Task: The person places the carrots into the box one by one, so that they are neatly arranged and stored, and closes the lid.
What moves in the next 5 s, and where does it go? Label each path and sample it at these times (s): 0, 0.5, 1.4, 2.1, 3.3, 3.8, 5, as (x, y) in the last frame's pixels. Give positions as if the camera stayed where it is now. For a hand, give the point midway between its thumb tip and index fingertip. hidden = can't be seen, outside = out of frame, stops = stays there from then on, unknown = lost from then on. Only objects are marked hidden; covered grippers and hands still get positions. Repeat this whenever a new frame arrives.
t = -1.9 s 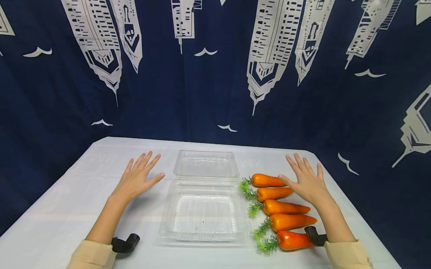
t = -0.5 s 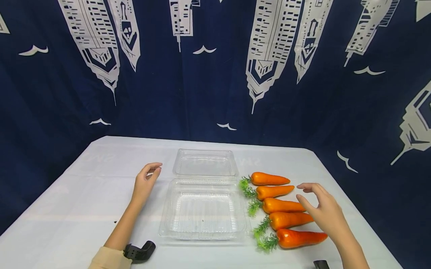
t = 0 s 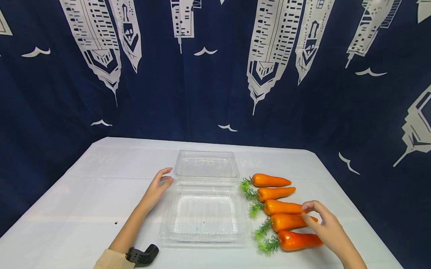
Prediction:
red-orange toy carrot: (295, 241) (295, 241) (295, 243) (295, 241) (295, 241) (298, 239) (294, 222)
right hand: (304, 211) (301, 220) (302, 236) (301, 239) (302, 242) (305, 240) (300, 222)

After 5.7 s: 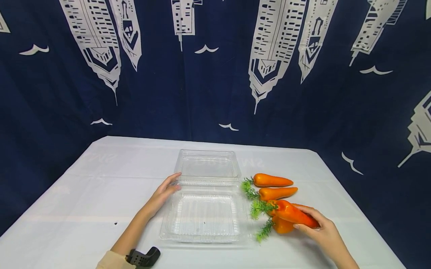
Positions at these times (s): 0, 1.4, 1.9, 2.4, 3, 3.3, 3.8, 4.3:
red-orange toy carrot: (290, 213) (268, 196) (254, 189) (235, 187) (219, 189) (213, 192) (209, 194) (206, 195)
right hand: (298, 215) (279, 200) (266, 192) (247, 190) (230, 191) (224, 193) (220, 194) (216, 193)

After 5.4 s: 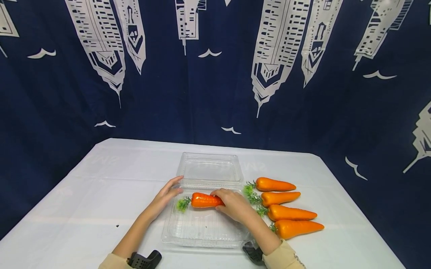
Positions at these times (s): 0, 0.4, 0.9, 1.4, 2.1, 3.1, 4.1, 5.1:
right hand: (218, 202) (218, 201) (218, 197) (218, 193) (220, 192) (232, 196) (248, 201) (264, 209)

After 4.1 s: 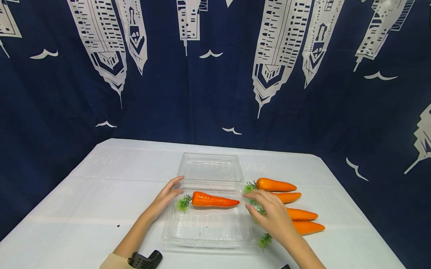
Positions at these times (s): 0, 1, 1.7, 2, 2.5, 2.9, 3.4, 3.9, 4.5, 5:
orange toy carrot: (298, 228) (298, 228) (298, 228) (298, 228) (298, 228) (298, 228) (298, 228) (292, 228) (294, 234) (294, 236)
right hand: (249, 202) (265, 209) (280, 212) (289, 210) (296, 212) (298, 213) (296, 215) (294, 223) (293, 234) (295, 237)

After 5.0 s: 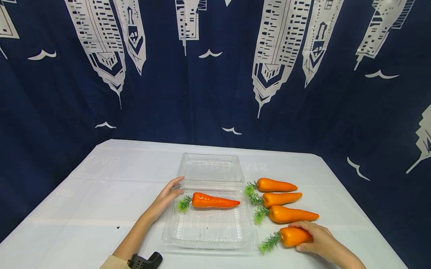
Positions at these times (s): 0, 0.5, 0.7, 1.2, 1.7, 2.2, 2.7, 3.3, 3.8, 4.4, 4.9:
orange toy carrot: (296, 237) (296, 237) (296, 238) (297, 236) (298, 232) (300, 228) (298, 224) (288, 223) (282, 222) (278, 218) (267, 217)
right hand: (296, 238) (301, 239) (302, 238) (301, 237) (302, 233) (302, 229) (301, 223) (292, 221) (287, 222) (282, 217) (276, 217)

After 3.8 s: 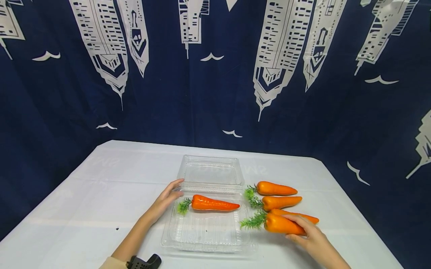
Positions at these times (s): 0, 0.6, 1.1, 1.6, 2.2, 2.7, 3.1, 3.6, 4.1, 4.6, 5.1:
orange toy carrot: (282, 225) (278, 221) (268, 220) (257, 221) (247, 217) (241, 208) (233, 204) (223, 203) (215, 205) (212, 206) (208, 210)
right hand: (287, 225) (282, 220) (276, 220) (265, 222) (258, 217) (252, 208) (244, 205) (234, 203) (227, 205) (223, 206) (218, 209)

